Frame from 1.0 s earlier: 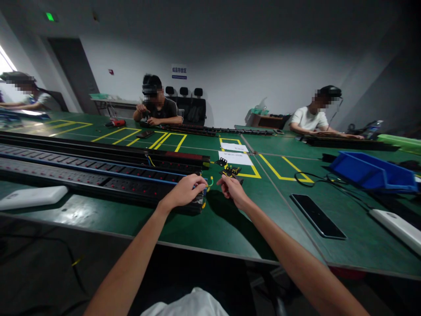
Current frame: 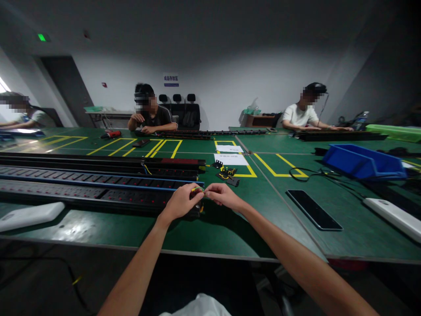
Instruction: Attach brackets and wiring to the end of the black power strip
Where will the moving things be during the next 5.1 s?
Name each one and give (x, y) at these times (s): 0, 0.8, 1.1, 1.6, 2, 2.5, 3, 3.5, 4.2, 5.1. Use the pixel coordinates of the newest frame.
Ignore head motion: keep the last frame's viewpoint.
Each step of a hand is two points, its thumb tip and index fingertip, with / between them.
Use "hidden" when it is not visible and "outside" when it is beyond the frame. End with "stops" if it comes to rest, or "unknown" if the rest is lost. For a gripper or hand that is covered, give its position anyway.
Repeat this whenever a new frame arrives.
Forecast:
short green wire with yellow terminals: (200, 191) (202, 195) (203, 194) (203, 192) (203, 192) (202, 195) (200, 197) (199, 196) (202, 194) (203, 200)
right hand: (205, 194)/(205, 196) (204, 196)/(207, 199) (206, 192)/(209, 198) (208, 186)/(212, 195) (207, 188)/(212, 196) (204, 197)/(208, 201) (204, 201)/(206, 203) (203, 203)/(205, 205) (207, 191)/(209, 195) (208, 191)/(209, 195)

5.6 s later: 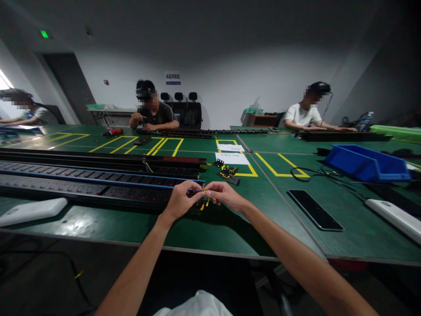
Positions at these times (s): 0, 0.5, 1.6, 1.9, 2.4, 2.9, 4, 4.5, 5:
short green wire with yellow terminals: (207, 196) (209, 196) (204, 191) (204, 188) (195, 188) (200, 187) (200, 188) (199, 192) (200, 197)
left hand: (205, 193)/(201, 192) (205, 196)/(204, 184) (201, 188)/(197, 192) (201, 187)/(196, 194) (190, 177)/(189, 184) (198, 188)/(197, 186) (202, 195)/(199, 193) (198, 197)/(199, 197) (199, 199)/(199, 200)
right hand: (206, 193)/(204, 193) (208, 194)/(208, 195) (210, 185)/(210, 189) stops

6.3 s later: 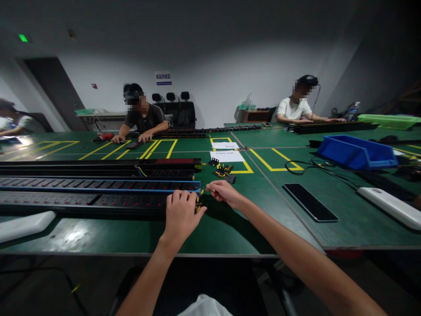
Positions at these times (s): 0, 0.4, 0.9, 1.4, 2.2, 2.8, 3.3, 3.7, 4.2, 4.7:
right hand: (205, 186)/(207, 191) (206, 187)/(207, 192) (205, 187)/(207, 192) (204, 189)/(206, 194) (199, 197)/(205, 205) (200, 205)/(206, 211) (199, 204)/(204, 211) (198, 199)/(205, 208) (200, 198)/(202, 203) (199, 199)/(202, 201)

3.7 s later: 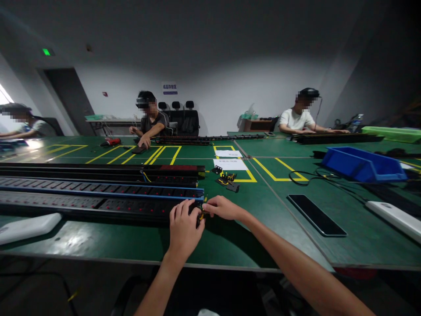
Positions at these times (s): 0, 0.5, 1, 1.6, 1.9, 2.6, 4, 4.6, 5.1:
left hand: (200, 218)/(201, 215) (200, 219)/(201, 215) (199, 219)/(201, 215) (198, 220)/(201, 214) (197, 220)/(201, 215) (196, 219)/(196, 202) stops
right hand: (202, 206)/(208, 216) (203, 205)/(205, 211) (202, 206)/(205, 208) (201, 206)/(203, 208) (200, 205)/(203, 206) (199, 205)/(204, 207) stops

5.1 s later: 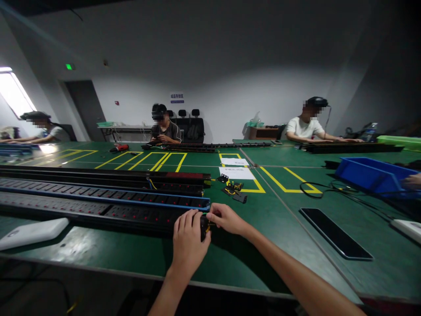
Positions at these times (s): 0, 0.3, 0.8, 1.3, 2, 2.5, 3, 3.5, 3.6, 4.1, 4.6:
left hand: (204, 230)/(203, 214) (204, 230)/(203, 214) (205, 231)/(203, 215) (205, 230)/(203, 216) (205, 231)/(205, 214) (207, 231)/(206, 226) stops

